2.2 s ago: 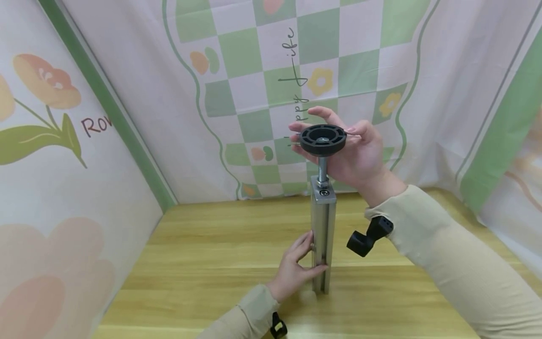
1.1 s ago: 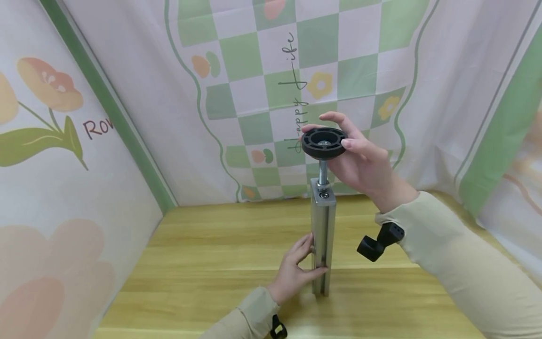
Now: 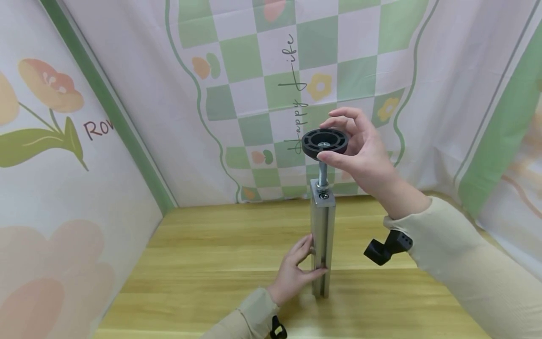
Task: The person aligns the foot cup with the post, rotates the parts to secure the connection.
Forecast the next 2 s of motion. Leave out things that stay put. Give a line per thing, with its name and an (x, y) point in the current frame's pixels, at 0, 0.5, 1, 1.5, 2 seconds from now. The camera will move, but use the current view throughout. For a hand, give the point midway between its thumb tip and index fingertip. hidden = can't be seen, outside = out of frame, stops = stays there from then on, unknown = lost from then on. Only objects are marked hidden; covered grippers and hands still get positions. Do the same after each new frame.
right hand: (335, 136) (329, 137) (324, 134) (339, 115) (337, 127)

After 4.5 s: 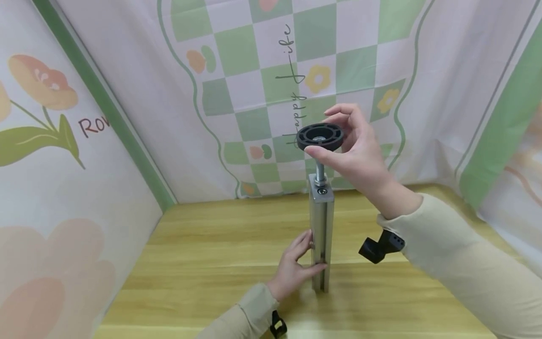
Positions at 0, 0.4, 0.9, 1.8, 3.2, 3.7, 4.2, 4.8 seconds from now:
right hand: (328, 134) (327, 133) (335, 124) (338, 127) (331, 128) (329, 127) (329, 126) (338, 122)

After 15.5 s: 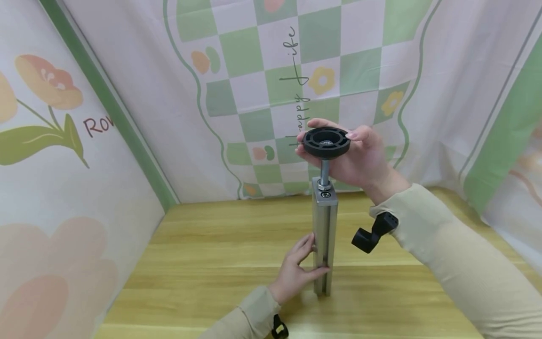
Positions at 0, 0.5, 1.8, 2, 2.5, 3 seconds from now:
right hand: (339, 135) (336, 136) (328, 132) (329, 134) (333, 117) (336, 124)

